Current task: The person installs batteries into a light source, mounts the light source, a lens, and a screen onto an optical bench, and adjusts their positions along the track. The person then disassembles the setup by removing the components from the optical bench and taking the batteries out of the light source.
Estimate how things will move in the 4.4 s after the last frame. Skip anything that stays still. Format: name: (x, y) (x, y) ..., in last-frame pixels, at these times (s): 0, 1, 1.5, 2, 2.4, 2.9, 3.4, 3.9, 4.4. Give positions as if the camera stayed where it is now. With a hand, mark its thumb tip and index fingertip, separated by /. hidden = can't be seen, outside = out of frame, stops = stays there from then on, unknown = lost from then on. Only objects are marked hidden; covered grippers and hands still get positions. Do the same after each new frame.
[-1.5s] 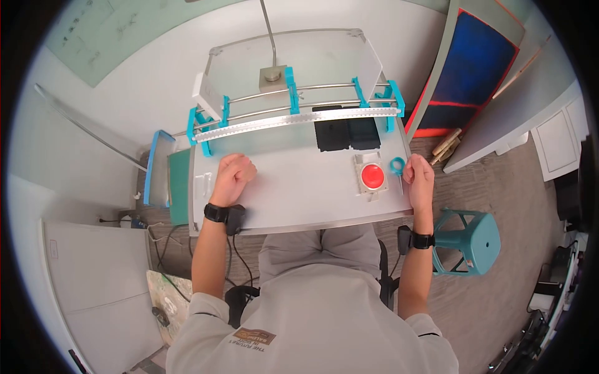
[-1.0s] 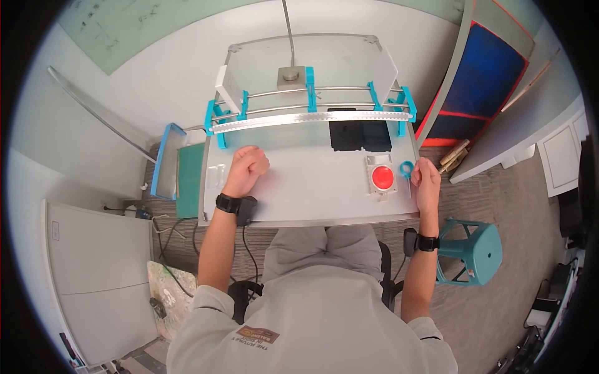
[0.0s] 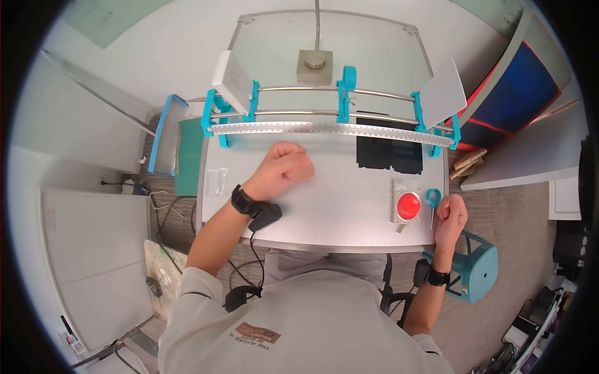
left hand: (307, 160)/(280, 169) (301, 160)/(277, 170) (299, 160)/(276, 171) (299, 161)/(275, 171) (298, 160)/(275, 171) (300, 158)/(277, 170) (228, 141)/(230, 163) (183, 107)/(195, 85) (220, 106)/(225, 94)
right hand: (455, 195)/(445, 206) (453, 195)/(444, 209) (451, 195)/(442, 208) (452, 196)/(443, 207) (450, 195)/(441, 206) (450, 194)/(441, 206) (390, 187)/(387, 182) (358, 173)/(351, 159) (357, 169)/(350, 154)

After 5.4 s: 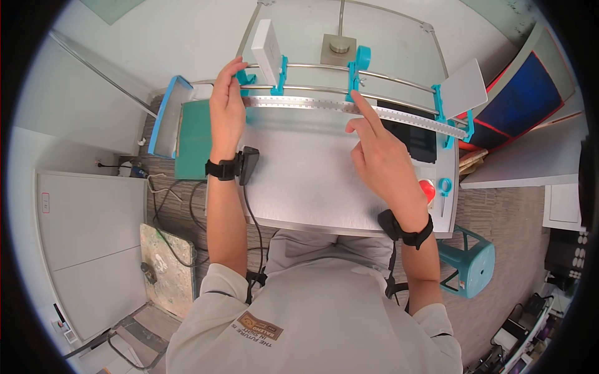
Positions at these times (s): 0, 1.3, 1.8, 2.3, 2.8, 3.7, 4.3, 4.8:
lens in teal holder: (357, 71) (338, 69) stops
right hand: (365, 146)/(359, 134) (348, 146)/(343, 134) (344, 145)/(341, 134) (345, 145)/(339, 135) (351, 151)/(346, 134) (451, 128)/(462, 84) (443, 126)/(449, 91) (440, 123)/(445, 79)

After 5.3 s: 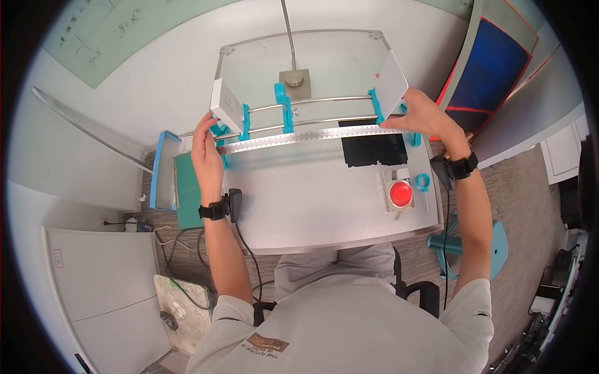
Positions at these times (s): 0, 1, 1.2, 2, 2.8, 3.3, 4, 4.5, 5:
white screen on teal slider: (389, 86) (365, 88) (361, 87) (348, 86) (342, 87) (341, 87) (344, 87) (355, 87) (370, 86)
right hand: (385, 123)/(385, 91) (366, 126)/(360, 76) (361, 127)/(356, 80) (352, 128)/(343, 77) (344, 129)/(340, 77) (344, 129)/(340, 77) (346, 129)/(341, 77) (356, 127)/(353, 83) (368, 126)/(365, 85)

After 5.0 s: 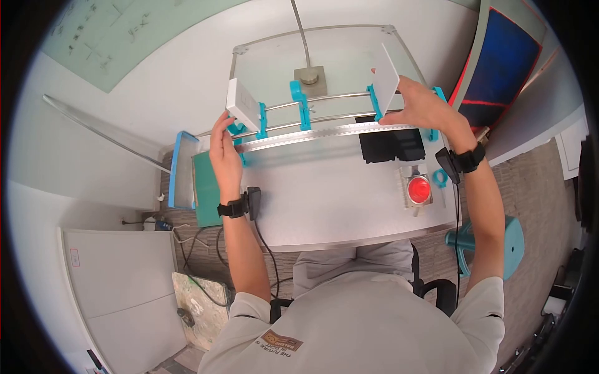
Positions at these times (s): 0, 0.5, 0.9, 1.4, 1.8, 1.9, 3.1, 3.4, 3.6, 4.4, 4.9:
lens in teal holder: (301, 104) (301, 104) (301, 104) (301, 104) (301, 104) (301, 104) (301, 104) (301, 103) (302, 103) (324, 99) (340, 97)
white screen on teal slider: (385, 81) (399, 81) (409, 81) (417, 82) stops
right hand: (385, 122)/(379, 80) (398, 121)/(390, 74) (406, 119)/(403, 82) (413, 118)/(413, 85) (416, 119)/(411, 75) (417, 119)/(411, 74) (334, 177)/(330, 168) (319, 167)/(318, 160) (323, 169)/(322, 162) (346, 169)/(344, 159) (359, 166)/(350, 143)

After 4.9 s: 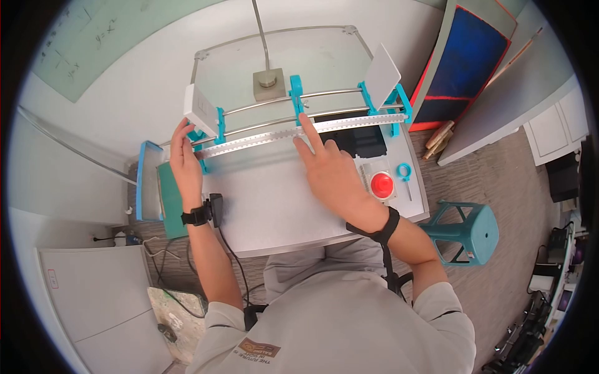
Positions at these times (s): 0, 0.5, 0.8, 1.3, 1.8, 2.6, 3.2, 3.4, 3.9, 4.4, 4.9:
lens in teal holder: (298, 98) (307, 95) (316, 94) (324, 92) (330, 91) stops
white light source box: (202, 111) (202, 111) (202, 111) (202, 111) (202, 111) (202, 111) (203, 113) (208, 110) (233, 102) (254, 96) (264, 93)
left hand: (183, 138)/(193, 126) (184, 139)/(193, 125) (183, 138)/(193, 124) (183, 138)/(193, 124) (183, 138)/(192, 125) (190, 141)/(184, 118) (220, 143)/(209, 110) (227, 141)/(215, 112) (251, 134)/(238, 104) (272, 131)/(257, 91) (282, 131)/(265, 87)
right hand: (319, 166)/(309, 144) (326, 160)/(315, 123) (332, 159)/(324, 122) (340, 158)/(331, 121) (344, 157)/(336, 120) (417, 132)/(414, 104) (412, 137)/(411, 108) stops

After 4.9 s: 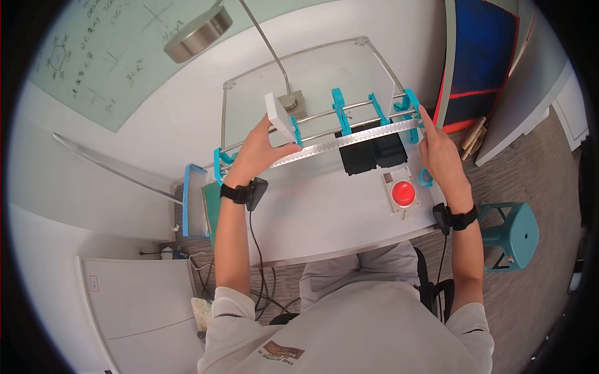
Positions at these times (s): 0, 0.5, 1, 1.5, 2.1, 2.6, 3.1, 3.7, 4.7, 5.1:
white light source box: (281, 118) (286, 116) (291, 114) (292, 114) (288, 115) (276, 119) (260, 126) (247, 131) (234, 137) (233, 137)

